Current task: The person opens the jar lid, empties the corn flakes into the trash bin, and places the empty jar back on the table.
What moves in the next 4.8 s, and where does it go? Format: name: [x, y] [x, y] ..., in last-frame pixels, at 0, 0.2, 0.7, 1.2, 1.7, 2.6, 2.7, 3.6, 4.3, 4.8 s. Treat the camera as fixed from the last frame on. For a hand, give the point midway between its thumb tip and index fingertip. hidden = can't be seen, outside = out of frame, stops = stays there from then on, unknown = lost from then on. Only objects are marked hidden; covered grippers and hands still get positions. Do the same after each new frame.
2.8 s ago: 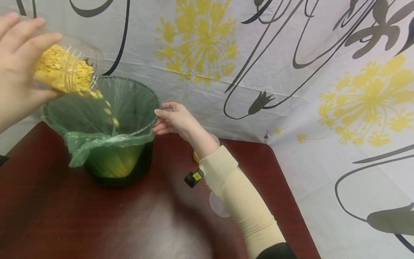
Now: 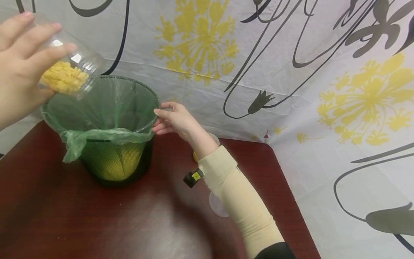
large clear plastic jar: [67, 61] [67, 61] [68, 63] [73, 65] [79, 70] [82, 75] [82, 75] [82, 79] [75, 85] [71, 89]

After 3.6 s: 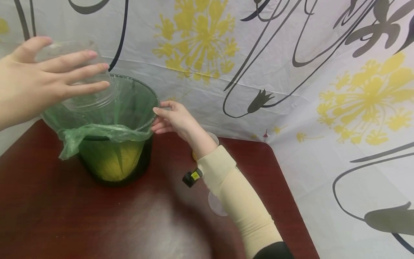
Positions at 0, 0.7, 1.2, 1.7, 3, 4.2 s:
large clear plastic jar: [80, 77] [73, 83] [69, 87] [68, 86] [70, 85] [71, 83]
left hand: [79, 71] [71, 73] [67, 78] [69, 78] [73, 75] [70, 73]

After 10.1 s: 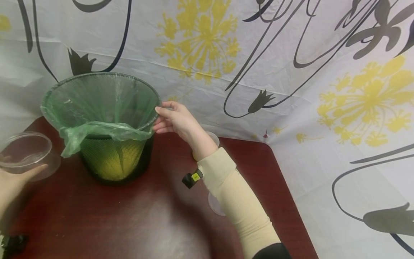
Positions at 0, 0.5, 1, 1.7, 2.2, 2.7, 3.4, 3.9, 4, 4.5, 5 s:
small translucent jar lid: [213, 137] [213, 137] [213, 137] [213, 137] [213, 137] [213, 137] [205, 139] [205, 139] [204, 140] [204, 140] [199, 143]
right hand: [161, 105] [161, 106] [161, 106] [163, 106] [178, 112] [199, 121] [207, 136] [207, 138] [208, 138] [207, 138] [204, 142]

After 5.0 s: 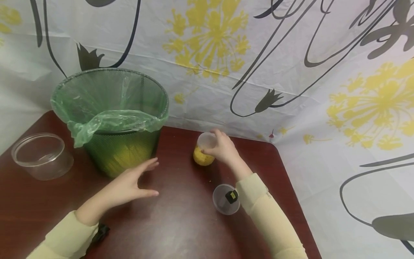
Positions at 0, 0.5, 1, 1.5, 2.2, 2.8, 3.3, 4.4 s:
small clear jar of corn flakes: [204, 153] [198, 157] [191, 164] [186, 171] [180, 185] [177, 194] stops
small translucent jar lid: [207, 142] [201, 147] [194, 153] [189, 161] [183, 176] [180, 186] stops
left hand: [161, 175] [167, 173] [174, 170] [180, 169] [185, 183] [182, 193] [182, 196] [181, 197]
right hand: [210, 141] [204, 147] [197, 154] [192, 161] [185, 177] [182, 186] [183, 188] [184, 192]

